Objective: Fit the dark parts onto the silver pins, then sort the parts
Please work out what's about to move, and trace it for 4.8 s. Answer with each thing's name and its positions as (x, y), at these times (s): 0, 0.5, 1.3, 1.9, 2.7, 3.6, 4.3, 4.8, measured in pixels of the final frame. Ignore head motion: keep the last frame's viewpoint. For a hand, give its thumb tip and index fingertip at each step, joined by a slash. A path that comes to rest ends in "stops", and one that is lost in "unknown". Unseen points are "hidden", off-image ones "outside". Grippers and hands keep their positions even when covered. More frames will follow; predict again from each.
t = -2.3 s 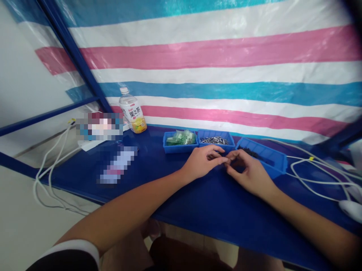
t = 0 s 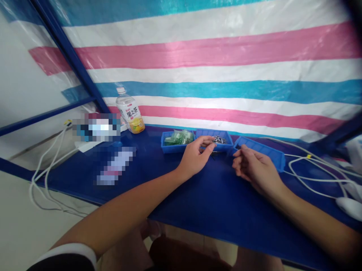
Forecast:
small dark part: hidden hidden hidden (222, 152) (223, 155) (215, 153) (222, 157) (222, 157)
left hand: (214, 145)/(216, 140) (212, 144)/(215, 140) (215, 147)/(219, 144) (217, 153)/(222, 148) (222, 159)/(216, 155) (225, 157)/(225, 155) (220, 160)/(220, 154) (222, 160)/(218, 152)
right hand: (240, 145)/(235, 156) (216, 169)/(207, 160) (224, 165)/(215, 165) (229, 158)/(226, 157) (228, 159)/(227, 153) (230, 160)/(228, 152) (225, 163)/(222, 160) (225, 161)/(224, 159)

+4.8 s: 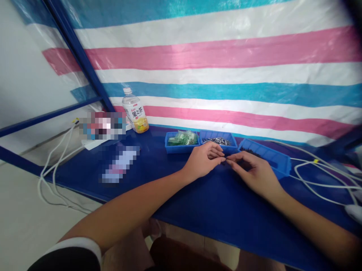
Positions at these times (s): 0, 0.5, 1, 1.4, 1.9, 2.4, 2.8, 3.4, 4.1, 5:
silver pin: (223, 157) (220, 146) hidden hidden hidden hidden hidden hidden hidden hidden
small dark part: (226, 158) (236, 151) hidden hidden hidden hidden hidden hidden hidden hidden
silver pin: hidden hidden hidden hidden (221, 150) (222, 152) (225, 157) (224, 155) (224, 158) (227, 157)
left hand: (226, 161)/(222, 153) (220, 150)/(221, 142) (217, 147)/(219, 141) (219, 149)/(221, 143) (221, 150)/(223, 144) (222, 153)/(225, 149) (225, 159)/(232, 154) (224, 158)/(226, 155) (225, 162)/(225, 157) (228, 161)/(231, 155)
right hand: (229, 162)/(227, 160) (239, 151)/(235, 155) (225, 168)/(216, 163) (226, 164)/(217, 162) (228, 163)/(221, 154) (232, 160)/(227, 157) (230, 160)/(227, 158) (231, 159)/(229, 156) (229, 162)/(228, 161) (230, 161)/(229, 158)

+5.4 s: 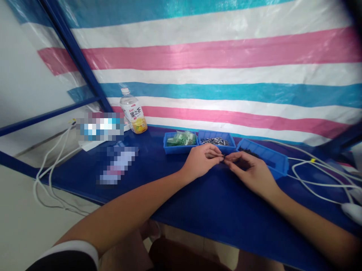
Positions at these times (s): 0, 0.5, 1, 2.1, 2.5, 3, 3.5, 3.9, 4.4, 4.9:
small dark part: (225, 158) (224, 159) (231, 152) hidden hidden hidden hidden hidden hidden hidden
silver pin: hidden hidden hidden (221, 152) (226, 158) (224, 159) (225, 158) (227, 159) (225, 155) (223, 158)
small dark part: hidden hidden hidden (224, 154) (229, 158) (227, 158) (227, 159) (230, 160) (219, 155) (225, 158)
left hand: (222, 161)/(221, 155) (223, 162)/(224, 152) (221, 157)/(222, 144) (221, 154)/(223, 149) (225, 163)/(230, 160) (222, 163)/(227, 158) (223, 162)/(228, 155) (226, 163)/(229, 156) (226, 158)/(228, 155) (223, 160)/(225, 157)
right hand: (227, 162)/(227, 160) (225, 163)/(224, 162) (231, 155)/(229, 160) (228, 165)/(225, 158) (228, 163)/(228, 156) (228, 161)/(227, 157) (227, 166)/(226, 160) (226, 167)/(228, 159) (230, 163)/(229, 159) (227, 164)/(225, 161)

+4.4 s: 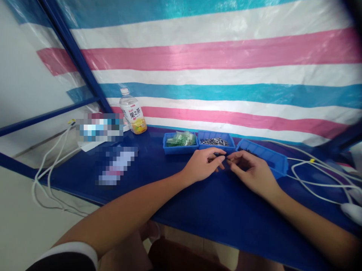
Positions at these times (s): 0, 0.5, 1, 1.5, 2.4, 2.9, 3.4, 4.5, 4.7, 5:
silver pin: (224, 156) (223, 158) (222, 158) (220, 148) hidden hidden hidden hidden hidden hidden
small dark part: (219, 155) (225, 159) (225, 159) (228, 157) hidden hidden hidden hidden hidden hidden
small dark part: hidden hidden hidden hidden hidden hidden hidden (219, 154) (230, 158) (226, 159)
left hand: (225, 159)/(227, 155) (222, 161)/(225, 157) (222, 163)/(225, 154) (221, 150)/(223, 148) (210, 162)/(219, 158) (209, 162)/(218, 159) (214, 163)/(223, 163) (226, 159)/(228, 152) (226, 163)/(233, 156) (225, 163)/(230, 157)
right hand: (230, 163)/(228, 159) (227, 164)/(224, 162) (227, 162)/(227, 162) (229, 161)/(228, 163) (227, 163)/(230, 172) (227, 164)/(229, 172) (227, 164)/(230, 172) (234, 162)/(234, 155) (230, 161)/(232, 161) (226, 168)/(224, 163)

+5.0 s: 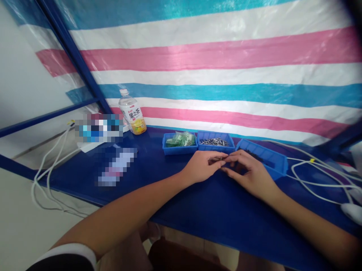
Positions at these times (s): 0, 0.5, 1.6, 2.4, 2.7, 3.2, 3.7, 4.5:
small dark part: (226, 160) (225, 157) (226, 159) (226, 159) (225, 159) (226, 160) (230, 152) hidden
left hand: (225, 164)/(230, 157) (223, 165)/(224, 155) (223, 161)/(227, 156) (223, 160)/(223, 154) (223, 162)/(224, 161) (225, 163)/(223, 149) (215, 166)/(220, 166) (220, 162)/(224, 149)
right hand: (225, 168)/(224, 163) (230, 163)/(227, 159) (226, 166)/(224, 162) (227, 164)/(224, 163) (227, 162)/(225, 161) (226, 162)/(225, 169) (227, 149)/(225, 159) (227, 161)/(223, 159)

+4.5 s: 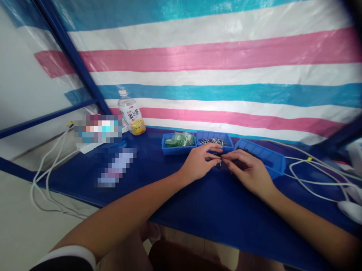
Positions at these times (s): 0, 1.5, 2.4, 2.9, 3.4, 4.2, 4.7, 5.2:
small dark part: (222, 157) (225, 160) (223, 163) (224, 158) (226, 161) (223, 158) (223, 160) (235, 151)
left hand: (219, 162)/(223, 148) (223, 161)/(226, 160) (218, 164)/(223, 163) (223, 162)/(223, 163) (225, 162)/(227, 162) (220, 161)/(224, 158) (222, 158)/(224, 152) (222, 162)/(224, 149)
right hand: (226, 161)/(222, 159) (227, 163)/(223, 161) (223, 166)/(224, 162) (229, 162)/(227, 158) (226, 163)/(225, 162) (226, 162)/(225, 160) (224, 162)/(223, 163) (236, 151)/(234, 154)

